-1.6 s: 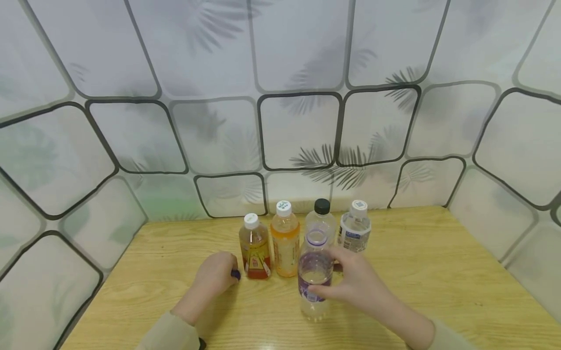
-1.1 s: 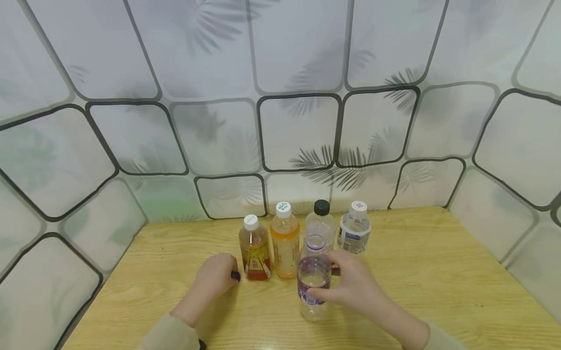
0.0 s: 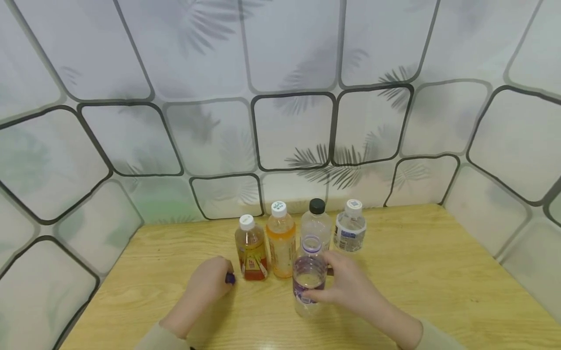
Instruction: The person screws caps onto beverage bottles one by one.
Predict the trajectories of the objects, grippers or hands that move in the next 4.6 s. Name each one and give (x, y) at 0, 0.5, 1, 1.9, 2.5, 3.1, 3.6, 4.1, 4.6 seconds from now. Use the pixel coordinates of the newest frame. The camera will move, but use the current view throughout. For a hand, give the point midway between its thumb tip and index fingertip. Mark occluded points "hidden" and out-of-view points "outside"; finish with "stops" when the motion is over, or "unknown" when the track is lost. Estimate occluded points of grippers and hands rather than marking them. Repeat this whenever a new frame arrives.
purple bottle cap: (230, 278) (234, 273) (255, 260) (291, 240) (313, 240) stops
left hand: (230, 280) (236, 279) (257, 264) (293, 244) (317, 242) (318, 241) (316, 241) (319, 242) (321, 241)

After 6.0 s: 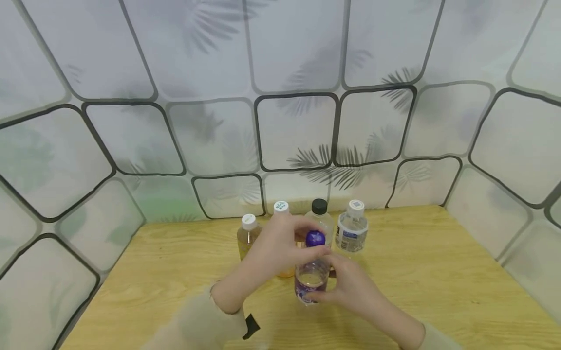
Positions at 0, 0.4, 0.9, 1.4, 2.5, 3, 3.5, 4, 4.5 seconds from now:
clear water bottle with purple label: (311, 278) (312, 278) (310, 279) (312, 278) (312, 278) (312, 277) (322, 278) (344, 277) (364, 272)
purple bottle cap: (316, 239) (316, 239) (313, 241) (316, 239) (315, 241) (316, 240) (329, 243) (353, 243) (378, 235)
left hand: (328, 243) (331, 246) (329, 241) (326, 242) (306, 265) (305, 279) (315, 281) (335, 280) (349, 278)
right hand: (306, 272) (308, 274) (307, 276) (307, 275) (307, 276) (307, 278) (316, 280) (337, 280) (359, 273)

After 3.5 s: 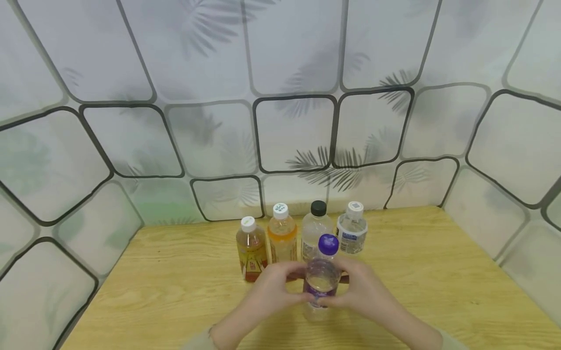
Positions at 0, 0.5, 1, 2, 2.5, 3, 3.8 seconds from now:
clear water bottle with purple label: (322, 280) (343, 279) (363, 273) (381, 253) (383, 244) (382, 240) (380, 237)
purple bottle cap: (328, 244) (353, 244) (377, 236) (395, 216) (397, 207) (395, 204) (391, 201)
left hand: (315, 283) (335, 281) (349, 280) (372, 280) (375, 277) (376, 274) (373, 290)
right hand: (315, 282) (336, 282) (359, 274) (379, 255) (380, 246) stops

